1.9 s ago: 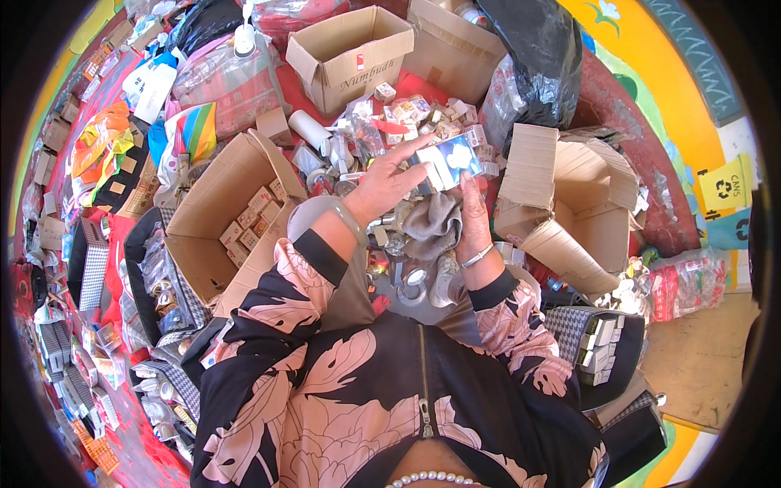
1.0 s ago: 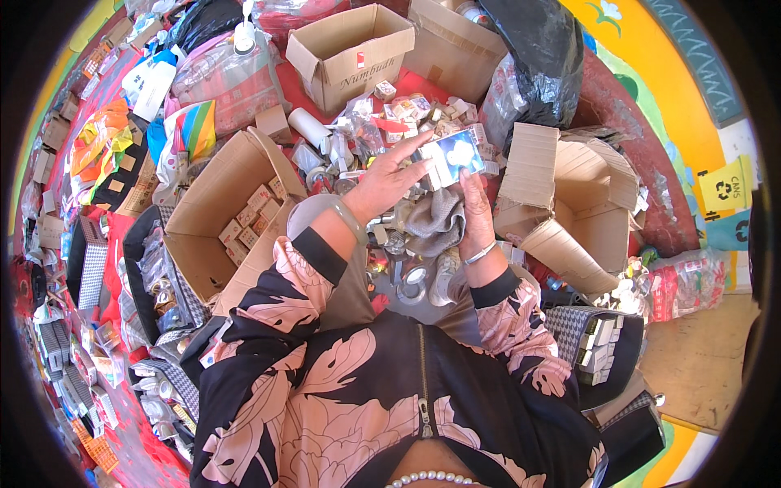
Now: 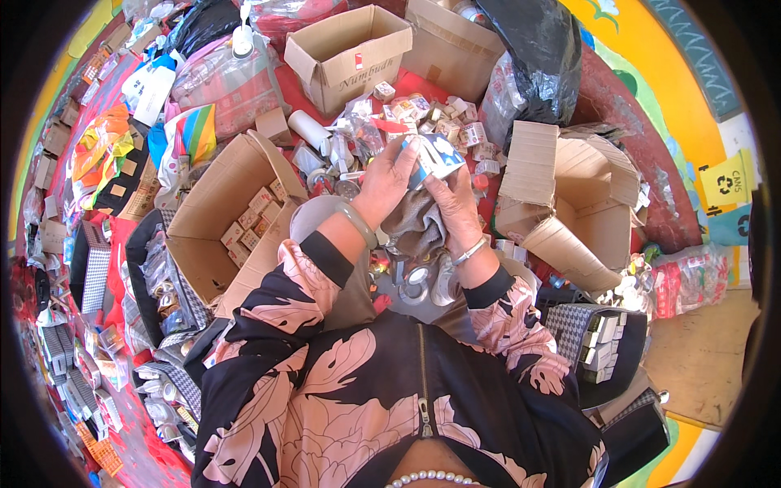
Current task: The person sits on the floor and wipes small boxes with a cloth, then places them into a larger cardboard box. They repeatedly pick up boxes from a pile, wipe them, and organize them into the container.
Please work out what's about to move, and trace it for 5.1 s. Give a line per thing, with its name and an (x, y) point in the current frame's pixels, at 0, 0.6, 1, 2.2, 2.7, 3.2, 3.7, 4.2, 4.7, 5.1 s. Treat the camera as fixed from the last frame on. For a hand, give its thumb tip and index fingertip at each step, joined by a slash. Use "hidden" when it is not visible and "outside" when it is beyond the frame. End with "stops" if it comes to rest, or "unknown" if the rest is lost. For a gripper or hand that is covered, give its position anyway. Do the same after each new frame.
blue and white small box: (432, 160) (429, 165) (429, 166) (433, 166) (435, 165) (433, 168) (432, 177) (427, 173) stops
gray cloth: (417, 223) (416, 224) (416, 226) (418, 228) (417, 228) (418, 227) (424, 230) stops
left hand: (415, 145)/(417, 142) (416, 152)/(414, 148) (422, 154)/(415, 149) (425, 157)/(430, 141) (421, 158)/(427, 143) (416, 172)/(428, 153) (430, 180)/(439, 156) (432, 182)/(435, 141) (436, 191)/(444, 151) (432, 183)/(434, 132)
right hand: (430, 174)/(443, 151) (441, 172)/(441, 156) (441, 174)/(440, 158) (436, 176)/(444, 156) (429, 175)/(446, 156) (416, 184)/(444, 159) (438, 180)/(443, 155) (446, 189)/(458, 145) stops

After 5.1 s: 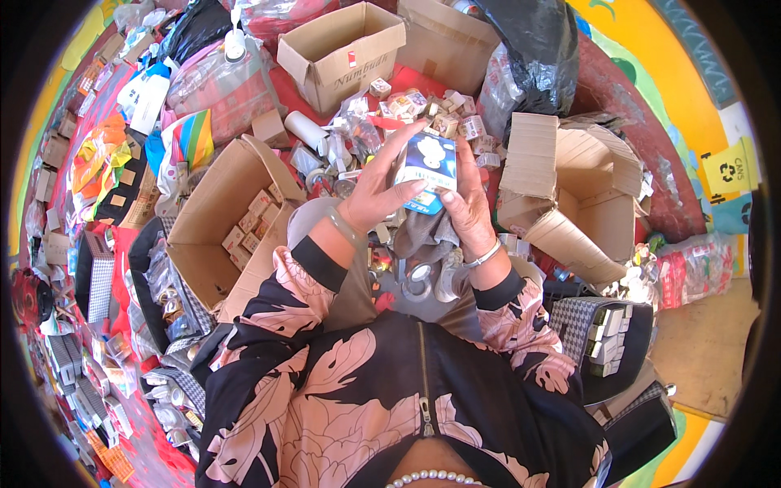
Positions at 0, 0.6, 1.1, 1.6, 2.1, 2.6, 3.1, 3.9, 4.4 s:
blue and white small box: (427, 168) (428, 149) (417, 153) (450, 189) (446, 185) (442, 181) (446, 191) (427, 181) (423, 157)
gray cloth: (426, 232) (428, 212) (466, 175) (475, 159) (423, 174) (484, 171) (462, 175) (444, 169) (454, 148)
left hand: (426, 183)/(428, 129) (401, 143)/(421, 123) (427, 180)/(415, 137) (442, 214)/(441, 152) (440, 216)/(430, 175) (426, 189)/(430, 151) (417, 155)/(441, 164) (404, 148)/(433, 156) (408, 142)/(435, 144)
right hand: (445, 192)/(455, 140) (420, 185)/(460, 136) (501, 174)/(501, 146) (497, 151)/(492, 147) (430, 186)/(450, 149) (495, 150)/(486, 149) (484, 146)/(460, 152) (457, 152)/(450, 150) (471, 158)/(474, 135)

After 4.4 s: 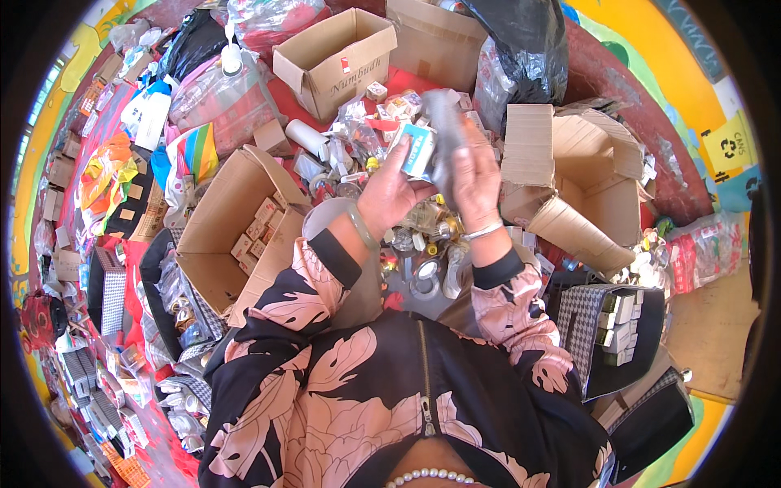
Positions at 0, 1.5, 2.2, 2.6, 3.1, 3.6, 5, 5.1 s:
blue and white small box: (415, 151) (428, 181) (423, 153) (421, 153) (411, 154) (569, 251) (601, 358) (603, 353)
gray cloth: (444, 140) (441, 159) (450, 166) (465, 171) (414, 212) hidden (416, 215) (409, 215)
left hand: (399, 138)/(427, 139) (410, 152)/(431, 155) (404, 138)/(440, 155) (385, 140)/(421, 134) (399, 147)/(419, 137) (550, 248)/(542, 211) (411, 167)/(419, 175) (405, 172)/(415, 173)
right hand: (461, 148)/(463, 126) (439, 157)/(449, 140) (443, 153)/(453, 132) (483, 139)/(468, 139) (443, 188)/(479, 149) (567, 283)/(616, 258) (614, 358)/(613, 357) (637, 342)/(634, 339)

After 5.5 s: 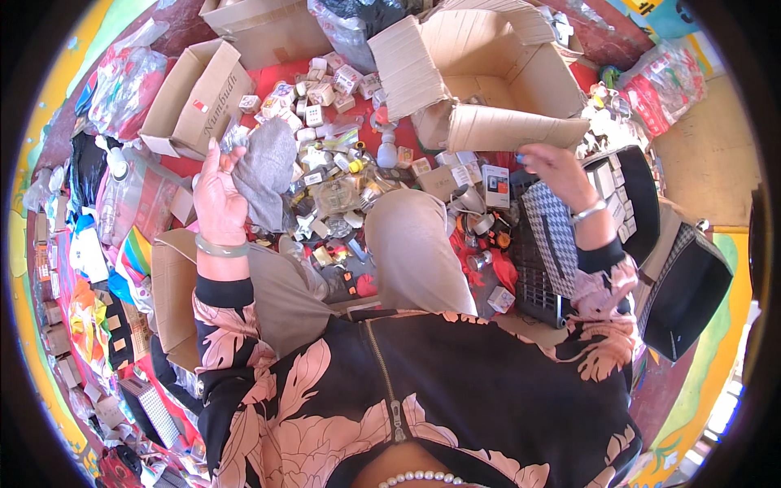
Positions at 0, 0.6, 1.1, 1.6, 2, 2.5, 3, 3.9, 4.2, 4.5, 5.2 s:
gray cloth: (265, 173) (269, 182) (292, 171) (296, 184) (309, 198) (280, 255) (282, 251) (286, 244) (290, 243) (294, 234) (302, 275)
white box with pink print: (467, 171) (467, 171) (467, 171) (472, 178) (440, 151) (236, 213) (236, 230) (264, 215) (269, 218) (263, 213) (220, 292)
left hand: (214, 152)/(221, 162) (224, 164)/(235, 157) (251, 154)/(262, 152) (265, 152)/(279, 151) (294, 152)/(306, 157) (234, 221)/(268, 159) (278, 239)/(274, 148) (284, 222)/(296, 147) (282, 202)/(295, 148) (273, 183)/(282, 146) (201, 276)/(209, 237)
right hand: (532, 160)/(526, 151) (462, 185)/(476, 179) (459, 189)/(473, 184) (481, 190)/(481, 191) (475, 159)/(456, 154) (336, 193)/(291, 207) (307, 195)/(299, 126) (320, 170)/(313, 148) (322, 178)/(313, 156) (312, 194)/(294, 154) (331, 239)/(322, 215)

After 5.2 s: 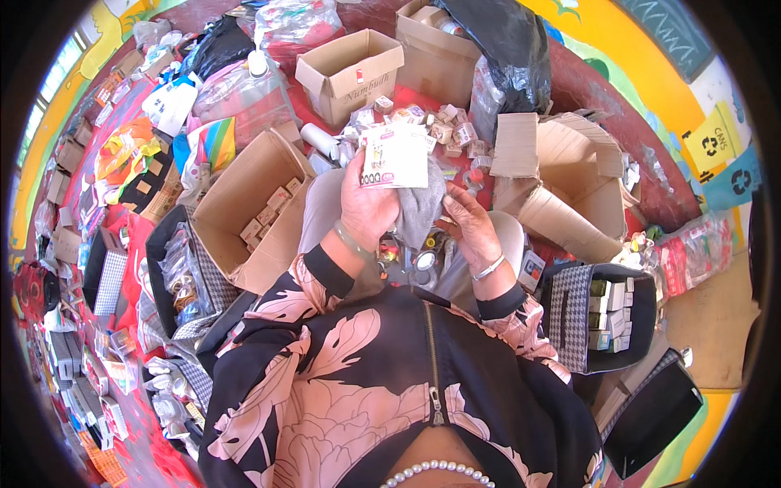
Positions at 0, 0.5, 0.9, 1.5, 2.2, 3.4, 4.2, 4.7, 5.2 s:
gray cloth: (421, 205) (467, 212) (445, 172) (454, 193) (452, 188) (459, 219) (469, 202) (490, 175) (472, 198)
white box with pink print: (394, 156) (391, 177) (401, 171) (429, 200) (415, 196) (424, 209) (448, 200) (430, 191) (439, 205)
left hand: (361, 148)/(391, 133) (365, 170)/(387, 156) (411, 193)/(412, 162) (429, 214)/(435, 174) (412, 193)/(434, 176) (421, 218)/(413, 179) (432, 200)/(437, 173) (418, 184)/(433, 174) (429, 196)/(437, 185)
right hand: (453, 196)/(446, 184) (504, 188)/(506, 198) (459, 190)/(468, 157) (456, 177)/(472, 162) (447, 204)/(459, 174) (469, 177)/(446, 179) (487, 177)/(480, 161) (515, 172)/(497, 161) (477, 186)/(482, 173)

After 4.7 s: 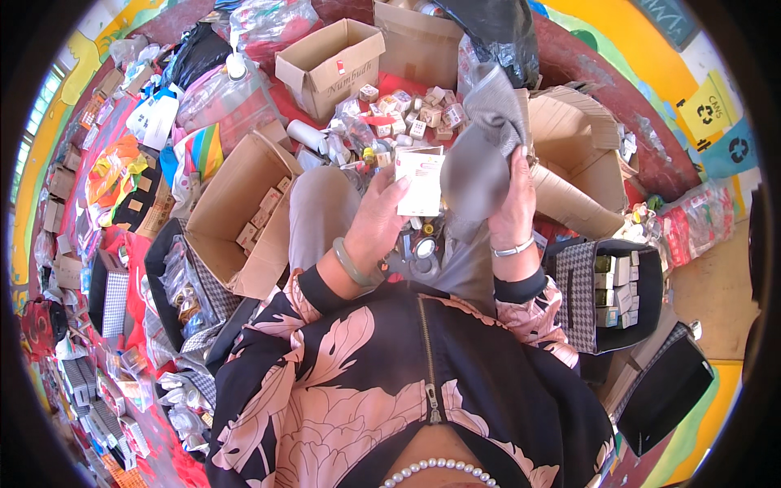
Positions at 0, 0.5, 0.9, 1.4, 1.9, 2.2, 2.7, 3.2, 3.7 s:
gray cloth: (481, 159) (463, 186) (489, 184) (411, 179) (493, 180) (432, 164) (450, 172) (481, 237) (460, 153)
white box with pink print: (419, 182) (429, 195) (431, 194) (408, 212) (407, 179) (409, 183) (415, 174) (470, 188) (424, 171)
left hand: (404, 176)/(421, 163) (418, 187)/(426, 174) (397, 174)/(430, 173) (389, 181)/(411, 172) (387, 166)/(404, 155) (393, 165)/(416, 157) (402, 172)/(423, 158) (451, 210)/(436, 153) (435, 185)/(418, 153)
right hand: (507, 154)/(487, 144) (467, 173)/(472, 158) (525, 156)/(501, 143) (431, 191)/(440, 158) (540, 152)/(512, 134) (453, 177)/(447, 142) (442, 197)/(471, 153) (493, 171)/(488, 157) (456, 179)/(469, 153)

